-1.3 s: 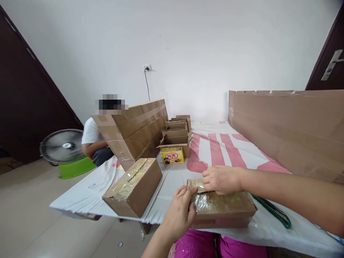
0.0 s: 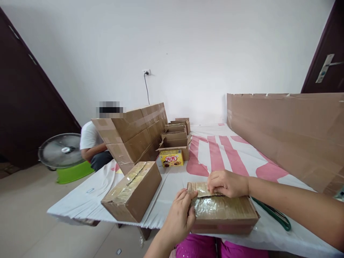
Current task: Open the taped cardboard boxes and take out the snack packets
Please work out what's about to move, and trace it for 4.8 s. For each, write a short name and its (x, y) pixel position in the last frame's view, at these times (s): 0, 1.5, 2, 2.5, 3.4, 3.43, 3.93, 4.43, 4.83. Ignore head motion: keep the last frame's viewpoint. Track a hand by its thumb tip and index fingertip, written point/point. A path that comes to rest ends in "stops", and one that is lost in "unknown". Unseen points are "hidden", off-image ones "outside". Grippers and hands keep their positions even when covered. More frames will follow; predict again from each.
brown taped cardboard box: (221, 209) (225, 206) (231, 212) (229, 210) (223, 195) (222, 192) (180, 165) stops
red snack packet: hidden hidden (227, 202) (227, 202) (218, 188) (217, 185) (230, 172) (226, 198) (218, 173)
left hand: (191, 207)/(200, 194) (196, 205)/(198, 188) (212, 237)/(216, 229) (206, 221)/(215, 218) (195, 209)/(203, 206) (193, 207)/(202, 204) (161, 173)/(166, 164) (212, 207)/(201, 184) (208, 182)/(203, 168)

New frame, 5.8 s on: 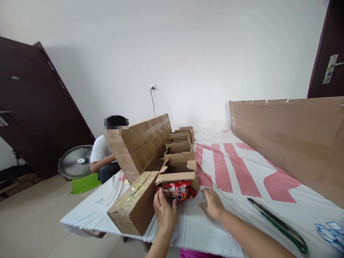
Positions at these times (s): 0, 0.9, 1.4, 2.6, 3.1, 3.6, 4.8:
red snack packet: (177, 191) (175, 171) (172, 167) (169, 174) stops
cardboard box with shiny tape: (134, 201) (134, 201) (134, 201) (134, 201) (203, 214) (207, 214) (201, 207)
left hand: (173, 199)/(162, 189) (180, 177)/(169, 169) (181, 179)/(173, 170) (142, 208)/(123, 201) (183, 233)/(176, 200) (186, 228)/(181, 199) (185, 229)/(178, 194)
right hand: (201, 204)/(199, 192) (203, 205)/(201, 203) stops

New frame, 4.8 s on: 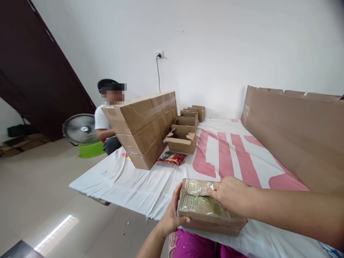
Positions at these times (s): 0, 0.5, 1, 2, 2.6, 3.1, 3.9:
cardboard box with shiny tape: (210, 207) (221, 209) (222, 209) (224, 208) (226, 210) (218, 206) (221, 211)
green utility knife: hidden hidden hidden (275, 187) hidden hidden (290, 217)
left hand: (189, 222)/(182, 183) (200, 227)/(191, 187) (202, 227)/(200, 191) (202, 222)/(199, 188) (193, 234)/(189, 215) (199, 226)/(196, 199) (198, 216)/(191, 191)
right hand: (223, 197)/(211, 194) (241, 203)/(223, 194) (250, 198)/(229, 188) (285, 196)/(271, 179) unknown

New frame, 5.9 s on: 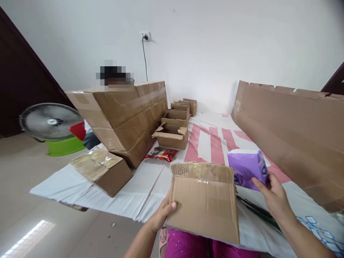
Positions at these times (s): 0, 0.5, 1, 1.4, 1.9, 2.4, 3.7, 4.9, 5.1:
cardboard box with shiny tape: (204, 203) (204, 200) (170, 171) (171, 172) (171, 172) (171, 172) (174, 168) stops
purple tissue pack: hidden (248, 187) (233, 200) (231, 200) (221, 162) (220, 177) (196, 207) stops
left hand: (174, 201)/(181, 188) (173, 201)/(174, 179) (155, 192)/(148, 188) (199, 215)/(199, 194) (215, 165)/(210, 155) (215, 193)/(206, 174) (166, 168)/(168, 162) (165, 171)/(168, 163) (167, 171)/(170, 164)

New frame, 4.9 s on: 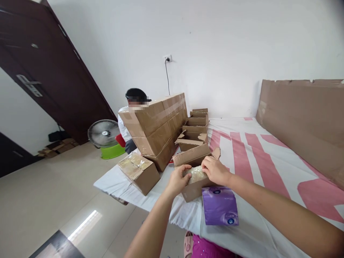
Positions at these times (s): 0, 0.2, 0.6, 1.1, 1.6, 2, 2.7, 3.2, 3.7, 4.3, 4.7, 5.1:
cardboard box with shiny tape: (197, 173) (199, 174) (201, 175) (202, 176) (201, 175) (201, 175) (201, 177) (203, 178) (205, 177) (214, 182) stops
left hand: (189, 175)/(191, 167) (190, 176)/(193, 168) (191, 176)/(194, 169) (191, 178)/(195, 171) (191, 178)/(195, 172) (193, 179)/(196, 172) (193, 179)/(196, 172) (192, 179)/(195, 173) (184, 168)/(184, 165) (194, 182)/(196, 185) (190, 179)/(195, 183) (190, 181)/(194, 184)
right hand: (204, 169)/(204, 171) (207, 172)/(208, 176) (211, 176)/(215, 180) (211, 173)/(214, 177) (207, 179)/(208, 182) (212, 176)/(207, 174) (208, 173)/(210, 175) (218, 169)/(220, 172) (239, 178)/(237, 180) (237, 177)/(235, 180) (218, 170)/(213, 169) (214, 172)/(208, 168)

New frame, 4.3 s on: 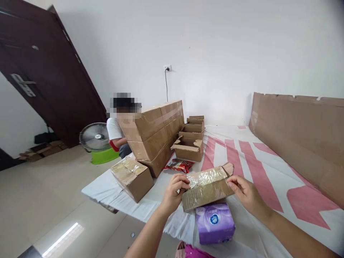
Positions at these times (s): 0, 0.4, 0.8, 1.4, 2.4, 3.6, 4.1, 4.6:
right hand: (229, 183)/(228, 186) (211, 176)/(207, 175) (208, 178)/(202, 174) (211, 174)/(207, 174) (210, 172)/(206, 172) (212, 177)/(208, 175) (216, 180)/(214, 186) (220, 187)/(218, 193)

